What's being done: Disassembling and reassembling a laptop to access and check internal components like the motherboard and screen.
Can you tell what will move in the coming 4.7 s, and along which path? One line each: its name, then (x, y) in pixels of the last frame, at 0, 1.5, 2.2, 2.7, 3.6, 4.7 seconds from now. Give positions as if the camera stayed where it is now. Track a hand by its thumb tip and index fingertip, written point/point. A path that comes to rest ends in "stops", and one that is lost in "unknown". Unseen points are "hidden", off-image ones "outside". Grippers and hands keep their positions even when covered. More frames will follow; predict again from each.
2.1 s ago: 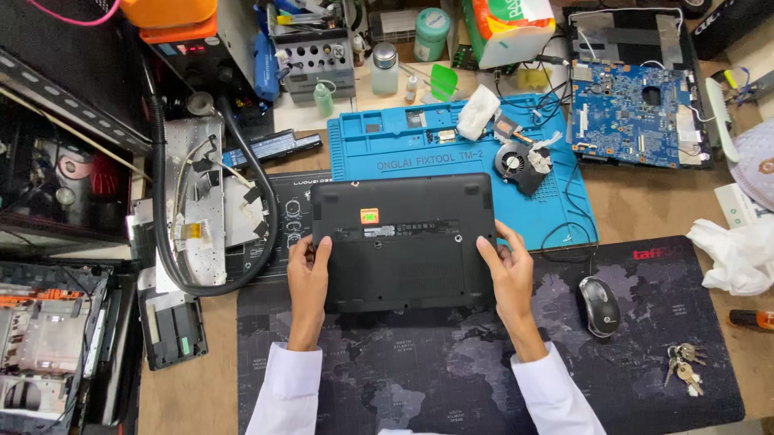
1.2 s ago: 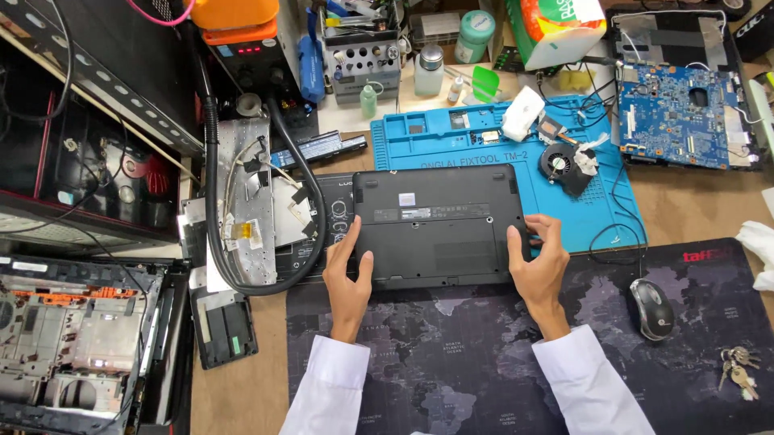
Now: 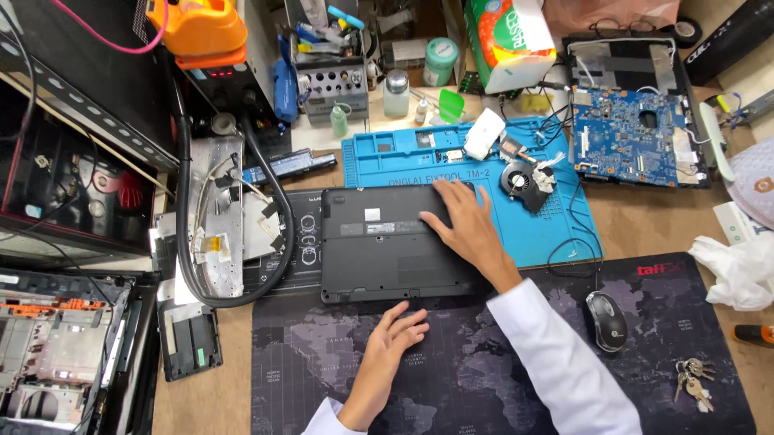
black laptop: (402, 243) (415, 272) (419, 270) (419, 270) (419, 270) hidden
blue motherboard: (631, 135) (631, 135) (631, 135) (636, 130) (668, 182) (465, 300)
black laptop lid cover with foil lining: (629, 79) (629, 79) (629, 79) (639, 86) (657, 155) (417, 270)
left hand: (418, 327)/(409, 300) (406, 212)/(416, 207) (418, 231)/(424, 212) (420, 229)/(425, 212) (420, 229)/(424, 212) (384, 336)/(361, 305)
right hand: (424, 216)/(433, 184) (429, 350)/(411, 338) (618, 203)/(607, 200) (633, 157)/(628, 174) (682, 194)/(674, 201) (494, 306)/(493, 285)

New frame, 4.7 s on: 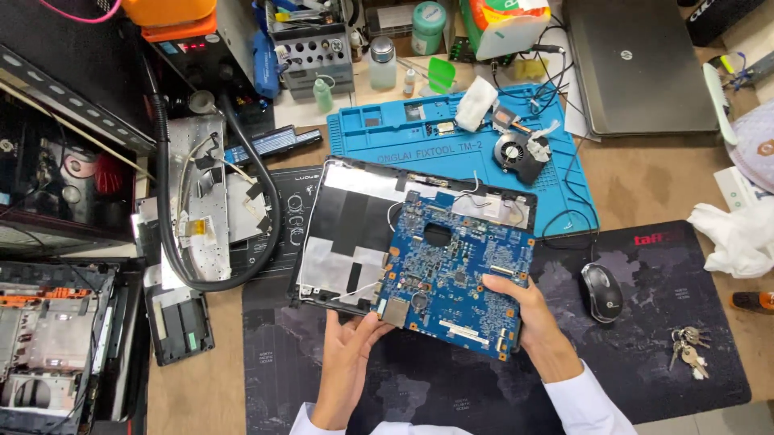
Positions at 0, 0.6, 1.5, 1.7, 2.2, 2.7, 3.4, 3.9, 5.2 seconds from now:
blue motherboard: (455, 274) (435, 277) (415, 265) (421, 259) (424, 261) (424, 261) (425, 262) (427, 261) (298, 295)
black laptop lid cover with foil lining: (405, 245) (389, 242) (368, 234) (375, 233) (380, 241) stops
LCD screen panel: hidden (505, 237) (639, 119) (603, 138) (548, 170) (536, 186) (552, 189) (551, 179) (392, 237)
left hand: (373, 313)/(350, 284) (356, 312)/(327, 296) (343, 299)/(307, 277) (352, 292)/(314, 263) (338, 304)/(327, 343) (413, 271)/(369, 243) (413, 249)/(365, 239) (396, 231)/(366, 232) (224, 276)/(220, 281)
right hand: (485, 280)/(485, 259) (521, 244)/(487, 244) (697, 225)/(691, 201) (667, 232)/(661, 212) (622, 242)/(610, 221) (617, 250)/(603, 232) (636, 252)/(613, 232) (645, 242)/(621, 220) (475, 251)/(468, 257)

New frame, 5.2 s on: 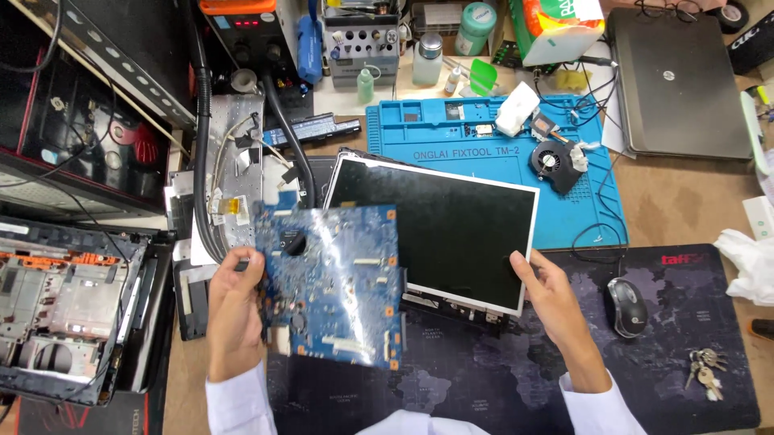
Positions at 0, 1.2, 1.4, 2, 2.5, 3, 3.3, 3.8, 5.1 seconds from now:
blue motherboard: (331, 283) (419, 238) (411, 237) stops
silver-backed laptop keyboard: (232, 179) (232, 179) (232, 179) (235, 180) (239, 177) (283, 184) (346, 184) (439, 233) (444, 244)
display ribbon cable with yellow tape: (224, 157) (224, 157) (224, 157) (224, 157) (223, 156) (242, 148) (311, 175) hidden (407, 245)
black hot air station hose: (230, 259) (230, 259) (230, 259) (249, 266) (236, 267) (237, 268) (249, 264) stops
left hand: (261, 255)/(256, 261) (374, 206)/(371, 187) (347, 218)/(350, 197) (224, 258)/(206, 244) (208, 262)/(196, 250) (208, 262)/(206, 252) (229, 254)/(228, 246) (334, 271)/(336, 260) (415, 257)/(436, 272)
right hand: (514, 257)/(504, 262) (483, 260)/(478, 247) (401, 274)/(393, 262) (252, 242)/(257, 216) (266, 216)/(265, 213) (339, 213)/(316, 211) (448, 227)/(422, 219) (521, 222)/(496, 210) (503, 225)/(493, 226)

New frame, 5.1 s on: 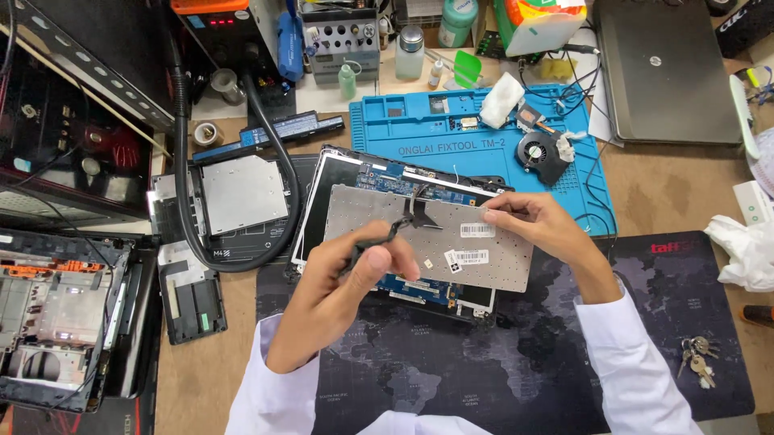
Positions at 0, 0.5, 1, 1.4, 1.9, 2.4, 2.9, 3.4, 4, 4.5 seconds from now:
blue motherboard: (414, 236) (414, 236) (414, 236) (409, 241) (408, 235) (409, 236) (392, 267) (282, 307) (141, 344) (43, 334)
black laptop lid cover with foil lining: (405, 237) (405, 237) (405, 237) (406, 235) (407, 233) (410, 233) (395, 269) (293, 312) (150, 345) (59, 329)
LCD screen panel: (405, 234) (405, 234) (405, 234) (407, 233) (409, 232) (411, 232) (396, 269) (297, 308) (155, 340) (64, 328)
silver-backed laptop keyboard: (429, 238) (424, 244) (421, 245) (423, 243) (424, 241) (426, 242) (405, 286) (309, 323) (160, 361) (78, 361)
display ribbon cable with yellow tape: (375, 242) (377, 230) (352, 235) (350, 233) (353, 235) (354, 240) (326, 280) (204, 335) (40, 381) outside
left hand: (381, 255)/(407, 269) (365, 215)/(352, 236) (314, 235)/(300, 257) (310, 232)/(298, 225) (313, 224)/(305, 218) (315, 230)/(303, 226) (268, 253)/(272, 251) (104, 328)/(127, 306) outside outside
right hand: (486, 217)/(477, 218) (476, 223)/(474, 211) (472, 245)/(481, 219) (503, 246)/(530, 224) (519, 236)/(517, 228) (519, 225)/(515, 234) (506, 242)/(460, 260) (362, 281)/(348, 293) (192, 316)/(223, 301) (135, 295)/(151, 304)

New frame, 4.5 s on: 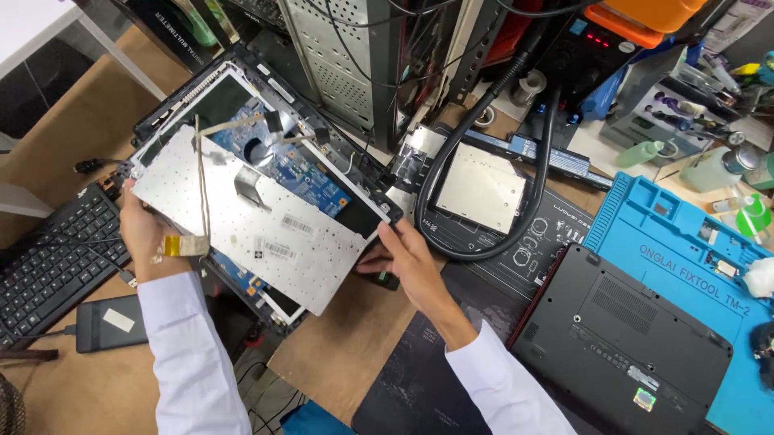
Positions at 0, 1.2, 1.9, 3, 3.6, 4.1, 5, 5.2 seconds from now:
blue motherboard: (266, 193) (254, 161) (262, 137) stops
black laptop lid cover with foil lining: (261, 190) (249, 161) (251, 168) stops
LCD screen panel: (261, 190) (250, 161) (257, 169) stops
silver-backed laptop keyboard: (248, 219) (236, 173) (239, 180) stops
display ribbon cable with yellow tape: (202, 181) (207, 136) (251, 161) stops
cooling fan with heatsink: (764, 348) (764, 348) (764, 348) (764, 348) (764, 348) (764, 348) outside outside
left hand: (131, 180)/(142, 175) (161, 147)/(133, 137) (420, 250)/(406, 229) (517, 305)/(523, 295) (575, 324)/(576, 310) (578, 273)/(588, 266) (600, 253)/(617, 252) (603, 255)/(613, 255)
right hand: (380, 227)/(382, 241) (360, 176)/(374, 164) (446, 256)/(455, 251) (626, 353)/(655, 331) (706, 411)/(715, 410) outside outside (766, 361)/outside

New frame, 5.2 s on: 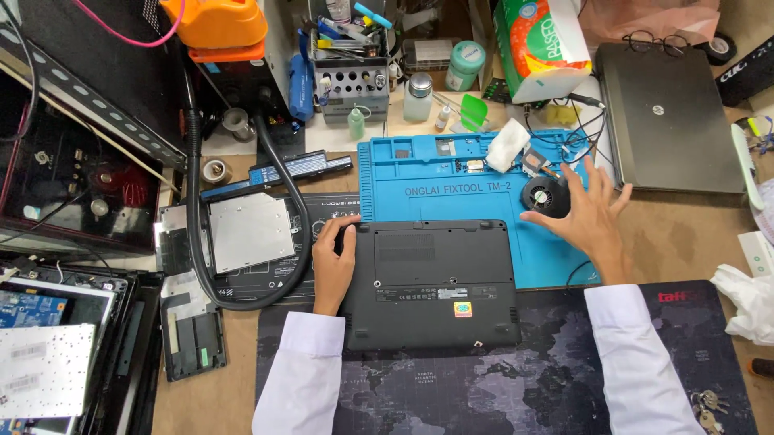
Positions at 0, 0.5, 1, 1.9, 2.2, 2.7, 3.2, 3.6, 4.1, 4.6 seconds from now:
cooling fan with heatsink: (545, 197) (552, 195) (530, 219) (331, 206) (336, 185) stops
folded white tissue: (507, 145) (507, 145) (464, 163) (457, 172) stops
left hand: (351, 227)/(363, 220) (348, 229)/(361, 222) (334, 248)/(344, 236) (298, 266)/(306, 254) (299, 266)/(308, 256) (305, 264)/(314, 259) (337, 273)/(346, 265) (362, 289)/(363, 280) (363, 287)/(362, 273) (344, 230)/(352, 220)
right hand: (524, 219)/(562, 166) (533, 206)/(556, 174) (535, 238)/(522, 205) (325, 233)/(312, 180) (323, 210)/(334, 156) (331, 216)/(335, 169) (464, 274)/(483, 243) (487, 285)/(497, 267) (475, 292)/(488, 274) (390, 224)/(385, 193)

